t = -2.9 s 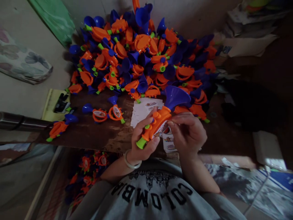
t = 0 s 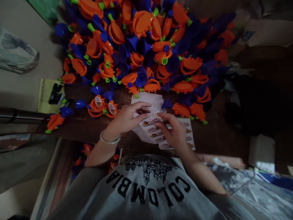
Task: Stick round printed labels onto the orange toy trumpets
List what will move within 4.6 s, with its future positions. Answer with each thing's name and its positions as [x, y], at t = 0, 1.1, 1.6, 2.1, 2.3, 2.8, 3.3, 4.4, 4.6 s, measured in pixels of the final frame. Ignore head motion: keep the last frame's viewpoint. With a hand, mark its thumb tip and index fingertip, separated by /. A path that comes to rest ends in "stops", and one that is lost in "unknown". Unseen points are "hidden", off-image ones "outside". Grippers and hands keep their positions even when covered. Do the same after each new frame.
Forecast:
orange toy trumpet: [197, 111] [197, 111] [197, 111] [197, 111] [197, 111] [197, 110] [175, 121] [167, 116] [167, 115]
oval printed label: [152, 121] [168, 98] [194, 110] [216, 120] [230, 103] [274, 97] [261, 94] [229, 89] [227, 89]
oval printed label: hidden hidden [157, 113] [209, 105] [224, 103] [235, 105] [207, 103] [168, 121] [167, 121]
left hand: [150, 117]/[152, 108] [154, 107]/[155, 99] [154, 115]/[160, 107] [155, 99]/[159, 97] [157, 99]/[161, 100] [166, 117]/[167, 115] [172, 125]/[170, 114] [166, 129]/[158, 106] [166, 128]/[159, 106]
right hand: [157, 122]/[156, 116] [161, 125]/[171, 111] [162, 126]/[158, 121] [185, 128]/[194, 116] [201, 122]/[219, 108] [215, 116]/[256, 107] [197, 120]/[247, 102] [173, 118]/[219, 105] [172, 120]/[219, 107]

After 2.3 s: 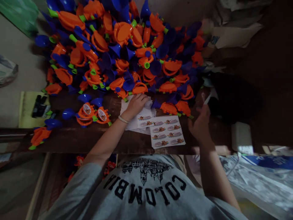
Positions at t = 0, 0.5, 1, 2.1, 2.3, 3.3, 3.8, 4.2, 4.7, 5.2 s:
orange toy trumpet: [183, 108] [182, 107] [160, 118] [147, 114] [147, 114] [147, 114] [148, 113] [143, 112] [148, 112] [149, 115]
oval printed label: [208, 98] [238, 89] [223, 87] [190, 86] [188, 87] [186, 82] [185, 80] [169, 105] [152, 121] [151, 121]
oval printed label: [203, 98] [211, 99] [185, 99] [152, 118] [152, 118] [151, 117] [150, 115] hidden hidden hidden
left hand: [146, 101]/[149, 101] [155, 116]/[156, 114] [159, 123]/[157, 113] [152, 127]/[143, 106] [152, 126]/[143, 106] [149, 124]/[142, 110] [146, 118]/[146, 107] [156, 129]/[142, 104] [150, 125]/[141, 100] [150, 129]/[142, 106]
right hand: [187, 117]/[200, 103] [197, 110]/[227, 98] [180, 115]/[214, 94] [157, 116]/[189, 99] [156, 117]/[188, 100] unknown

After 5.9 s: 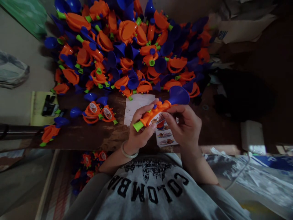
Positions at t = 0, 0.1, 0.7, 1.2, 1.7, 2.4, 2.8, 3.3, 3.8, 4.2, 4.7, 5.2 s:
orange toy trumpet: [155, 114] [155, 114] [96, 111] [90, 109] [93, 113] stops
orange toy trumpet: [174, 107] [174, 107] [174, 107] [174, 107] [174, 107] [174, 107] [174, 107] [174, 107] [174, 107] [172, 106] [167, 114] [149, 120]
nearly empty label sheet: hidden hidden [145, 112] [145, 108] [147, 118] [147, 122] [146, 125] [146, 123] [142, 119] [146, 113] [117, 106] [117, 106]
oval printed label: [157, 120] [157, 120] [96, 109] [91, 108] [94, 112] stops
oval printed label: hidden hidden hidden hidden hidden hidden [159, 142] hidden hidden hidden [184, 74] [195, 86]
oval printed label: hidden hidden hidden hidden hidden hidden hidden [156, 119] [154, 149] [170, 87] [157, 88] [162, 120]
left hand: [156, 124]/[152, 107] [156, 125]/[153, 108] [86, 104]/[85, 104] [91, 105]/[80, 102] [149, 108]/[152, 102] [149, 110]/[150, 104] [139, 102]/[140, 99] [142, 103]/[141, 99] [138, 98]/[140, 94] [155, 100]/[156, 99] [158, 121]/[157, 108] [147, 121]/[148, 108]
right hand: [163, 114]/[166, 113] [162, 114]/[166, 114] [155, 116]/[158, 105] [154, 113]/[157, 101] [157, 124]/[151, 120] [157, 127]/[152, 128] [160, 140]/[162, 143] [161, 131]/[163, 123] [162, 149]/[157, 152] [168, 107]/[170, 93] [167, 116]/[189, 80] [170, 113]/[205, 92]

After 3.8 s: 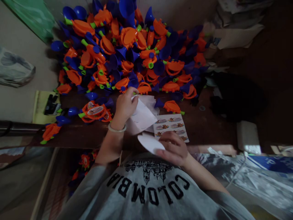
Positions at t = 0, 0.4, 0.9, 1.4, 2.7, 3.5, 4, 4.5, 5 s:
orange toy trumpet: [172, 107] [170, 106] [165, 113] [147, 117] [146, 112] [147, 113] stops
nearly empty label sheet: [141, 117] [145, 112] [118, 104] stops
oval printed label: hidden hidden [180, 75] [188, 85] [180, 92] [186, 79] [151, 105] [151, 120] [149, 120]
oval printed label: [151, 144] [168, 88] [155, 88] [159, 117] [149, 118] [148, 115] hidden hidden hidden
left hand: [137, 97]/[139, 94] [153, 100]/[155, 99] [156, 120]/[156, 108] [145, 118]/[146, 106] [146, 121]/[140, 105] [143, 117]/[140, 103] [154, 128]/[143, 105] [148, 131]/[142, 104] [148, 129]/[143, 106]
right hand: [159, 145]/[154, 146] [167, 107]/[168, 93] [164, 114]/[184, 81] [167, 110]/[197, 90] [156, 115]/[179, 95] [164, 107]/[188, 83] [144, 144]/[156, 108] [155, 115]/[160, 113] [153, 116]/[157, 114]

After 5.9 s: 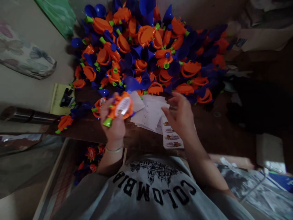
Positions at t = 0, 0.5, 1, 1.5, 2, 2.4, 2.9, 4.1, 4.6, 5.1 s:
orange toy trumpet: hidden [91, 109] [91, 109] [95, 115] hidden hidden hidden hidden hidden hidden
orange toy trumpet: [106, 108] [106, 108] [106, 108] [117, 108] [87, 164] hidden hidden hidden hidden hidden
orange toy trumpet: [121, 107] [86, 101] [89, 101] [98, 108] [67, 165] hidden hidden hidden hidden hidden
orange toy trumpet: [98, 112] [98, 112] [98, 112] [100, 119] hidden hidden hidden hidden hidden hidden
orange toy trumpet: [116, 114] [116, 114] [116, 114] [122, 116] hidden hidden hidden hidden hidden hidden
nearly empty label sheet: [137, 101] [129, 103] [150, 109] [149, 109] [149, 109] hidden hidden hidden hidden hidden
stack of white backing sheets: [150, 113] [150, 113] [150, 113] [150, 113] [150, 113] [146, 116] [150, 113] [140, 127] [133, 147] [138, 149]
oval printed label: [107, 107] [107, 107] [107, 107] [118, 107] [87, 164] hidden hidden hidden hidden hidden
oval printed label: [123, 107] [85, 99] [89, 99] [98, 107] [66, 164] hidden hidden hidden hidden hidden
left hand: [122, 113]/[111, 101] [74, 95]/[80, 97] [82, 91]/[86, 96] [97, 106]/[101, 108] [62, 164]/[59, 165] [94, 138]/[94, 136] [146, 127]/[141, 110] [137, 142]/[131, 127] [112, 146]/[120, 140] [130, 154]/[134, 148]
right hand: [161, 109]/[170, 93] [136, 101]/[135, 92] [160, 108]/[162, 99] [121, 116]/[123, 102] [99, 167]/[89, 153] [137, 112]/[140, 103] [150, 102]/[160, 94] [134, 120]/[140, 108] [129, 141]/[129, 131] [132, 140]/[129, 129]

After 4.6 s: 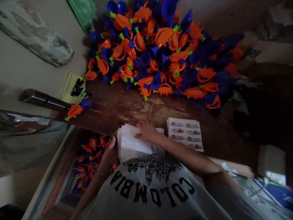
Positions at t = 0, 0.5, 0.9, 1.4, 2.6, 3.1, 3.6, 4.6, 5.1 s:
stack of white backing sheets: [137, 142] [143, 145] [136, 128] [146, 121] [147, 121] [151, 112] [153, 111] [157, 111] [156, 110]
left hand: [118, 138]/[125, 135] [135, 148]/[138, 144] [129, 137]/[130, 133] [142, 129]/[138, 123] [142, 129]/[139, 125] [149, 112]/[147, 107] [149, 113]/[148, 108] [152, 111]/[146, 99] [150, 96]/[145, 92]
right hand: [134, 136]/[135, 127] [138, 135]/[136, 124] [154, 142]/[157, 112] [153, 126]/[156, 111] [151, 126]/[157, 105] [176, 118]/[176, 118] [173, 115]/[176, 117] [181, 123]/[181, 119] [184, 143]/[175, 133]

